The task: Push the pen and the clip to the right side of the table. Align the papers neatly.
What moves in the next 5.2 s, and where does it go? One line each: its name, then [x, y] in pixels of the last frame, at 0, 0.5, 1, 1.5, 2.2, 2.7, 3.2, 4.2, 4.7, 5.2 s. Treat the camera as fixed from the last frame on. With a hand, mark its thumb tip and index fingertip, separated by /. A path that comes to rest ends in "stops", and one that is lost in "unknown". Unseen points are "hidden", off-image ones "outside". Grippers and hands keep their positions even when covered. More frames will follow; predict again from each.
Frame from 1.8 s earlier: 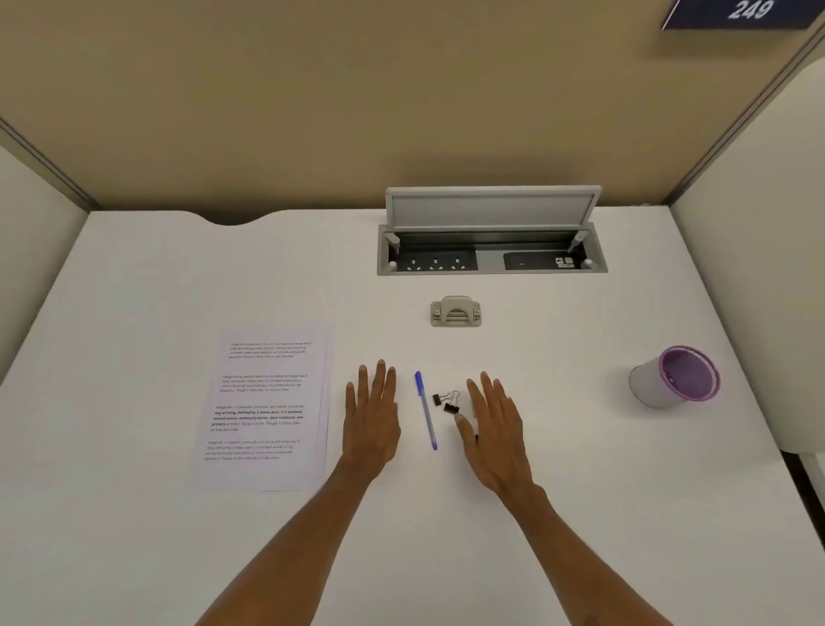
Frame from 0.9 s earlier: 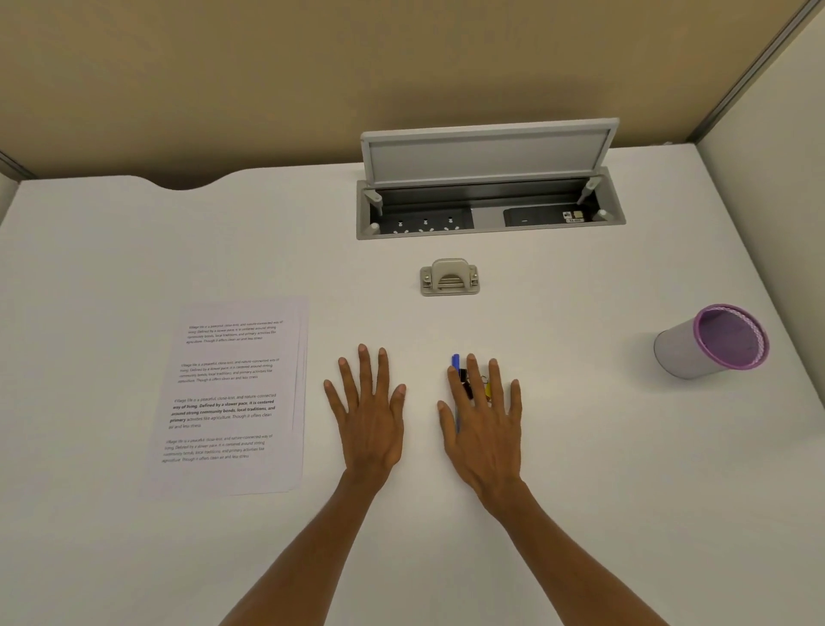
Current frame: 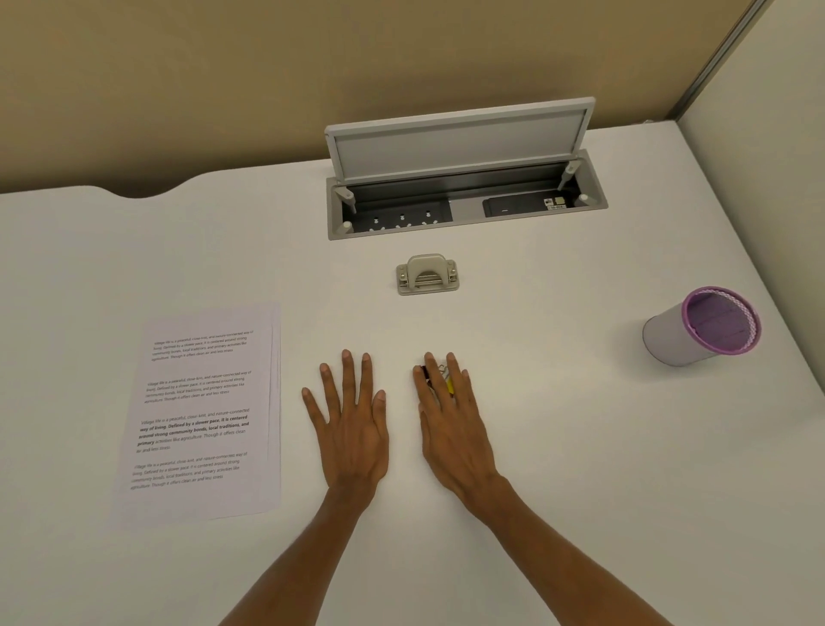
blue pen: hidden hidden hidden [480, 354] [611, 274] [627, 261] [629, 254] [625, 274] stops
black binder clip: [425, 372] [432, 369] [432, 368] hidden hidden hidden hidden [642, 249] stops
small yellow and red clip: [450, 385] [454, 385] [459, 385] hidden hidden hidden hidden [646, 270] stops
stack of printed papers: [197, 412] [197, 412] [197, 412] [197, 412] [197, 412] [197, 412] [197, 412] [197, 412] [197, 412] [224, 410]
left hand: [376, 395]/[356, 359] [378, 396]/[360, 358] [377, 395]/[362, 358] [384, 396]/[374, 358] [384, 399]/[375, 360] [384, 400]/[375, 361] [384, 400]/[375, 361] [382, 402]/[373, 366] [245, 400]/[244, 374] [142, 424]/[115, 423]
right hand: [427, 407]/[423, 367] [429, 402]/[431, 366] [425, 402]/[429, 365] [501, 365]/[499, 325] [609, 288]/[626, 266] [624, 274]/[644, 252] [630, 273]/[648, 244] [484, 330]/[493, 304] [347, 390]/[345, 369] [292, 411]/[280, 415]

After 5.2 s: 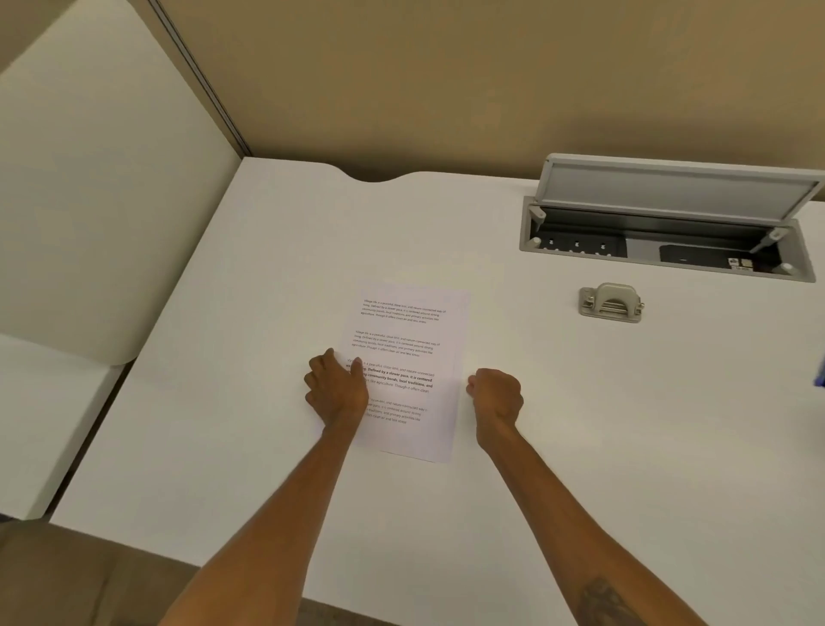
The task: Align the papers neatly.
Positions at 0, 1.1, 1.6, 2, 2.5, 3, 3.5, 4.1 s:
stack of printed papers: [400, 370] [463, 369] [511, 385] [499, 373] [524, 395] [563, 414] stops
left hand: [355, 362]/[331, 355] [397, 352]/[383, 351] [460, 366]/[459, 370] [453, 375]/[450, 369] [455, 378]/[461, 381] [489, 376]/[477, 353] [485, 382]/[472, 359] [464, 370]/[479, 374]
right hand: [482, 388]/[477, 388] [515, 383]/[522, 357] [566, 391]/[575, 367] [567, 401]/[580, 373] [596, 431]/[601, 413] [648, 421]/[662, 401] [653, 426]/[677, 396] [654, 435]/[658, 422]

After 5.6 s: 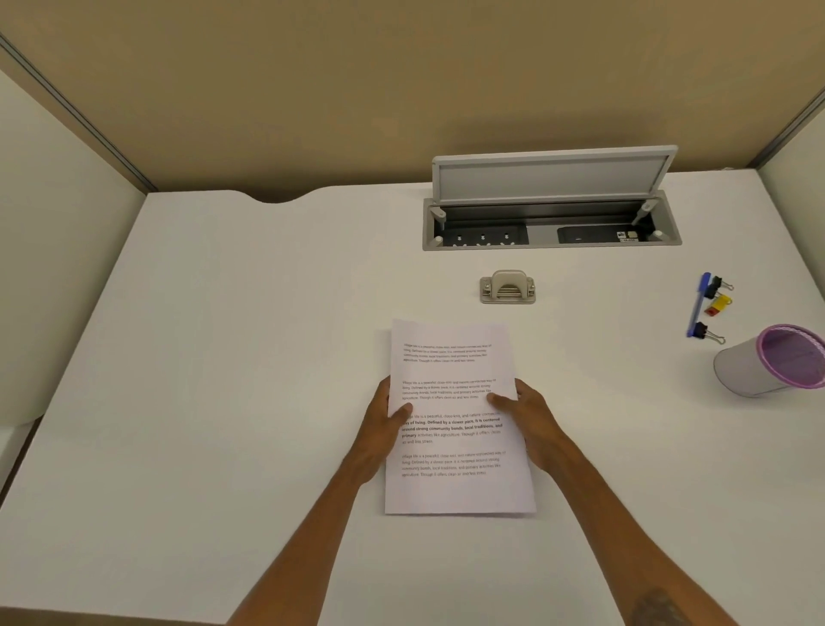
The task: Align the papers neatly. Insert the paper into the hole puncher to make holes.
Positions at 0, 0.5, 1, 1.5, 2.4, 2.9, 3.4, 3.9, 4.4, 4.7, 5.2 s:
stack of printed papers: [456, 416] [520, 407] [476, 396] [483, 396] [501, 383] [512, 358] [511, 355] [509, 348] stops
left hand: [410, 405]/[401, 377] [399, 389]/[426, 399] [410, 401]/[404, 381] [409, 386]/[389, 356] [413, 371]/[419, 366] [426, 346]/[419, 335] [426, 341]/[421, 335] [425, 333]/[420, 329] stops
right hand: [488, 399]/[488, 386] [547, 425]/[562, 407] [576, 414]/[581, 400] [557, 407]/[570, 376] [581, 391]/[571, 387] [592, 363]/[584, 356] [596, 354]/[592, 346] [594, 349]/[591, 342] [599, 344]/[599, 334] stops

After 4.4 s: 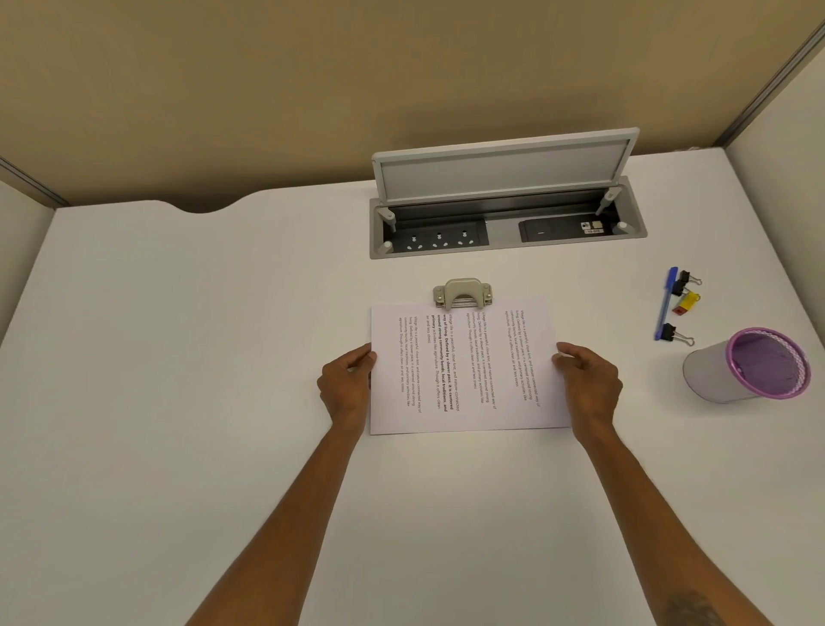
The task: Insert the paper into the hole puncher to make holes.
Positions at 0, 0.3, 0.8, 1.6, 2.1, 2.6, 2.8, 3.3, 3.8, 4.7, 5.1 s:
right hand: [561, 356]/[561, 345] [561, 356]/[559, 345] [562, 356]/[557, 345] [563, 357]/[560, 349] [563, 359]/[561, 350] [493, 334]/[512, 306] [434, 316]/[459, 276] [421, 325]/[456, 277] [418, 325]/[455, 279] [570, 344]/[579, 332] [566, 359]/[562, 347]

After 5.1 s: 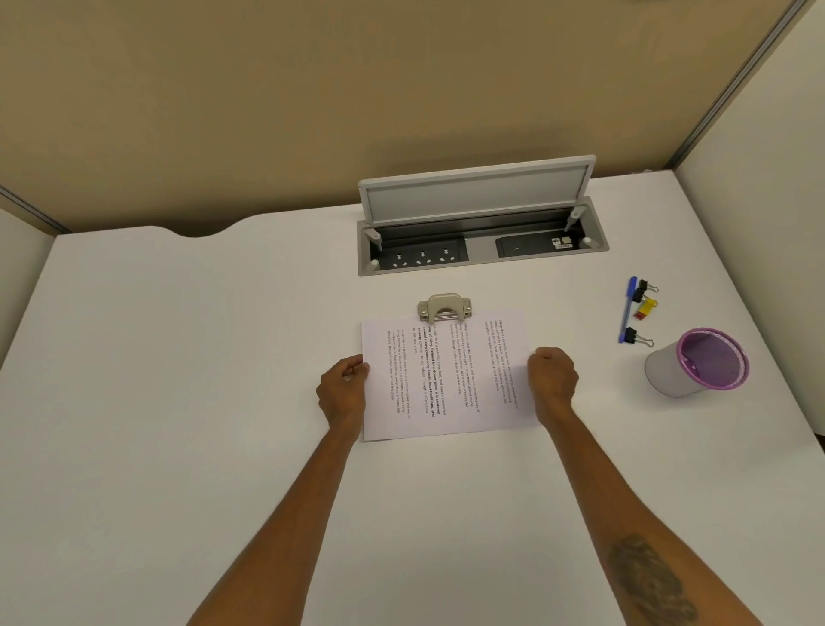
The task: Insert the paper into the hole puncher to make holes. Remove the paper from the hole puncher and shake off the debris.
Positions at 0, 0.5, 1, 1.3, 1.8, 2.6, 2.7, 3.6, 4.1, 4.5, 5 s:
stack of printed papers: [449, 374] [450, 376] [449, 384] [448, 381] [443, 384] [436, 392] [434, 392] [449, 415] [453, 458] [431, 433] [420, 392]
left hand: [363, 368]/[361, 361] [360, 379]/[359, 371] [356, 377]/[357, 369] [372, 373]/[360, 361] [376, 382]/[355, 357] [367, 396]/[347, 370] [368, 397]/[347, 371] [386, 436]/[360, 416] [379, 403]/[390, 413] [383, 407]/[386, 409] [368, 380]/[369, 368]
right hand: [540, 363]/[536, 352] [530, 373]/[532, 362] [526, 385]/[526, 375] [526, 379]/[528, 371] [458, 329]/[467, 312] [529, 362]/[539, 357] [528, 375]/[533, 374] [487, 443]/[506, 423] [504, 447]/[503, 422] [476, 420]/[476, 407] [467, 384]/[469, 369]

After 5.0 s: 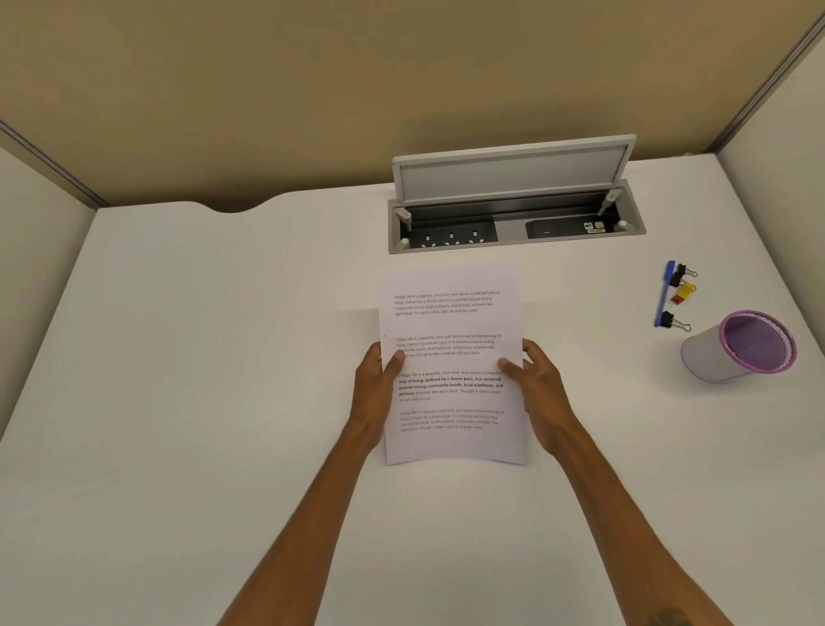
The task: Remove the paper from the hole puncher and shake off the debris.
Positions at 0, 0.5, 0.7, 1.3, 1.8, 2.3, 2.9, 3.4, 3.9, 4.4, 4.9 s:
stack of printed papers: [452, 364] [458, 340] [461, 338] [469, 377] [465, 394] [471, 379] [470, 367] [471, 360] [478, 354] [471, 344] [427, 294]
left hand: [401, 350]/[402, 339] [402, 351]/[395, 328] [419, 359]/[406, 335] [424, 392]/[411, 366] [425, 406]/[414, 378] [425, 391]/[413, 368] [427, 379]/[415, 351] [424, 374]/[414, 349] [416, 370]/[410, 348] [404, 364]/[402, 341] [359, 322]/[353, 311]
right hand: [500, 358]/[502, 344] [512, 361]/[515, 336] [506, 363]/[508, 337] [512, 392]/[516, 379] [516, 408]/[519, 387] [515, 398]/[524, 381] [510, 385]/[521, 366] [513, 385]/[526, 356] [534, 380]/[537, 355] [539, 379]/[536, 362] [508, 329]/[498, 313]

